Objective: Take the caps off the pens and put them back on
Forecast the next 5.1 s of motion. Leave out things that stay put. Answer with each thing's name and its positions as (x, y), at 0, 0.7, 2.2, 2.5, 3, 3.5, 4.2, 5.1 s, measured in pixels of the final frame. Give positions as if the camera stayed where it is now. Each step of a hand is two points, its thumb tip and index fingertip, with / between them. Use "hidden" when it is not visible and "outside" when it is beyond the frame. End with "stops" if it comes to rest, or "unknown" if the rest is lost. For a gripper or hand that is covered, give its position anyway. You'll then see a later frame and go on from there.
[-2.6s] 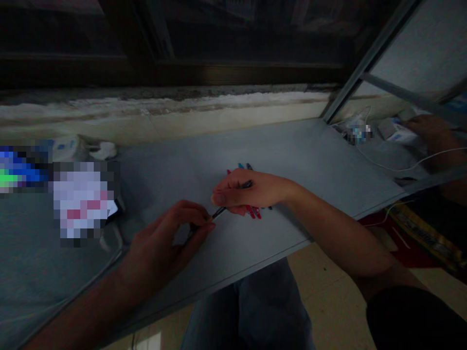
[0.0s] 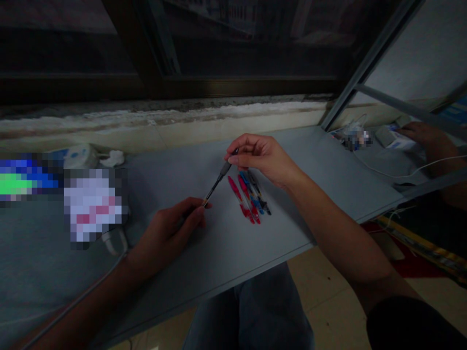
black capped pen: (216, 184) (205, 190) (223, 211) (223, 211) (222, 212) (222, 210) (222, 212) (216, 207)
left hand: (203, 211)/(207, 211) (197, 205)/(202, 211) (220, 248)/(230, 244) (220, 251)/(230, 246) (219, 248)/(231, 247) (218, 247)/(229, 244) (217, 247)/(230, 246) (220, 236)/(228, 230)
right hand: (226, 163)/(228, 154) (222, 180)/(227, 170) (210, 182)/(233, 191) (210, 184)/(233, 194) (211, 186)/(233, 194) (212, 184)/(231, 193) (214, 188)/(232, 196) (247, 186)/(253, 188)

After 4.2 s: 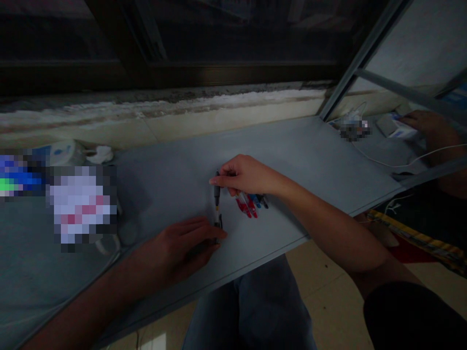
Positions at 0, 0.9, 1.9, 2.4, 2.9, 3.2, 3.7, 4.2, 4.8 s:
black capped pen: (217, 208) (211, 203) (200, 203) stops
red capped pen: (239, 200) (234, 195) (211, 201) stops
red capped pen: (247, 197) (241, 195) (217, 202) stops
blue capped pen: (253, 195) (244, 186) (220, 196) stops
black capped pen: (261, 196) (250, 191) (237, 199) (218, 179) (211, 188) (211, 190) (193, 192) (190, 180) (205, 180)
left hand: (212, 243)/(225, 242) (215, 232)/(223, 226) (219, 231)/(228, 217) (217, 229)/(216, 211) (200, 212)/(200, 202) (189, 200)/(194, 218) (183, 194)/(191, 209) (177, 189)/(187, 200) (199, 207)/(201, 212)
right hand: (207, 183)/(227, 191) (243, 180)/(249, 182) (228, 192)/(231, 192) (212, 177)/(215, 161) (188, 174)/(211, 189) (194, 173)/(236, 193) (209, 177)/(228, 186) (213, 165)/(221, 166) (228, 137)/(228, 141)

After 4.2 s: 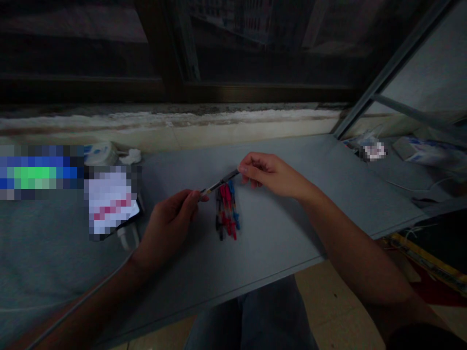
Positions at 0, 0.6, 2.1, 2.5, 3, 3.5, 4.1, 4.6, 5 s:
black capped pen: (215, 187) (229, 188) (221, 196) (229, 200) (237, 208) stops
left hand: (200, 193)/(205, 205) (218, 213)/(217, 218) (213, 204)/(214, 205) (221, 224)/(226, 209) (227, 239)/(238, 241) (228, 248)/(243, 241) (228, 248)/(242, 243) (230, 251)/(243, 245) (233, 249)/(243, 245)
right hand: (236, 174)/(241, 175) (252, 149)/(251, 153) (237, 173)/(253, 188) (234, 170)/(252, 185) (228, 180)/(251, 185) (226, 184)/(248, 190) stops

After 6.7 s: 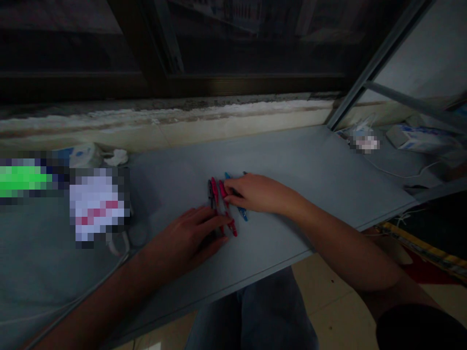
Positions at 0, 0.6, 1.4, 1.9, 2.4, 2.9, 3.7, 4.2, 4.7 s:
blue capped pen: (236, 197) (244, 194) (248, 161) (250, 159) (239, 163) (249, 160) (245, 170) (226, 186) (218, 196)
black capped pen: (250, 185) (244, 187) (248, 156) (252, 160) (237, 157) (265, 171) stops
left hand: (223, 236)/(231, 227) (223, 238)/(230, 229) (220, 236)/(228, 228) (220, 233)/(227, 229) (219, 233)/(227, 230) (219, 234)/(226, 230) (223, 241)/(228, 224) (220, 227)/(212, 207) (210, 217)/(207, 212)
right hand: (228, 199)/(231, 200) (240, 195)/(237, 195) (255, 165)/(246, 157) (253, 158)/(245, 154) (244, 162)/(230, 161) (252, 161)/(245, 159) (239, 165)/(236, 165) (214, 186)/(230, 173) (213, 158)/(232, 194)

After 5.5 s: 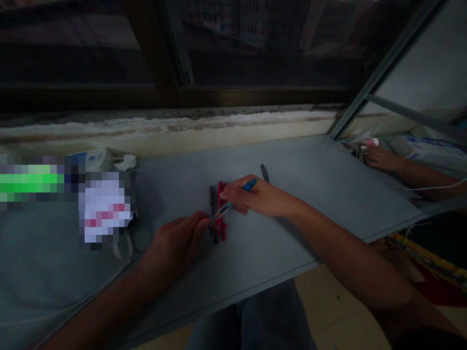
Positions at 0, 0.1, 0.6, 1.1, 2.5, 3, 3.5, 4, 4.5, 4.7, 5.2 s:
blue capped pen: (225, 207) (221, 203) (213, 202) (215, 196) (208, 203) (207, 202) (212, 203) (209, 197) (213, 209) (232, 217) (230, 216)
left hand: (206, 220)/(208, 230) (204, 217)/(207, 228) (201, 212)/(204, 221) (203, 212)/(206, 218) (197, 207)/(199, 214) (195, 199)/(195, 223) (198, 207)/(200, 215) (193, 206)/(194, 212) (204, 224)/(209, 214) (224, 250)/(239, 234) (228, 252)/(237, 246)
right hand: (215, 197)/(239, 208) (221, 206)/(234, 200) (233, 183)/(240, 188) (237, 176)/(239, 167) (232, 192)/(237, 188) (235, 192)/(241, 188) (232, 180)/(245, 191) (231, 190)/(239, 187) (225, 176)/(249, 192) (226, 177)/(246, 188) (222, 191)/(241, 193)

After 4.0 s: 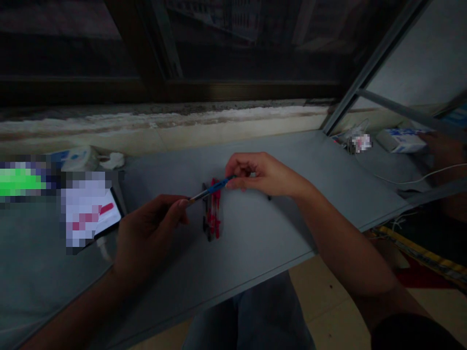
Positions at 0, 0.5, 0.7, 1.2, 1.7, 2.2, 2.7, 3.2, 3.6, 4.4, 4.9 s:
red capped pen: (217, 209) (217, 209) (217, 209) (217, 209) (217, 209) (217, 209) (217, 209) (217, 209) (217, 209) (221, 209) (231, 211)
blue capped pen: (201, 194) (204, 207) (225, 214) (223, 214) (222, 211) (222, 210) (220, 212) (219, 212) (253, 179) (255, 192) (253, 185)
left hand: (184, 204)/(187, 210) (197, 222)/(202, 212) (218, 247)/(232, 231) (221, 249)/(231, 242) (218, 248)/(224, 248) (218, 249)/(223, 250) (218, 252)/(223, 252) (216, 251)/(221, 251) (217, 240)/(223, 223) (221, 235)/(227, 219) (226, 240)/(225, 225)
right hand: (223, 187)/(231, 184) (217, 173)/(242, 188) (218, 174)/(239, 185) (214, 188)/(234, 190) (213, 189)/(232, 192) (210, 194)/(233, 203) (209, 199)/(229, 207) (206, 200)/(223, 207) (245, 167)/(257, 174) (239, 179)/(244, 169) (222, 210)/(222, 206)

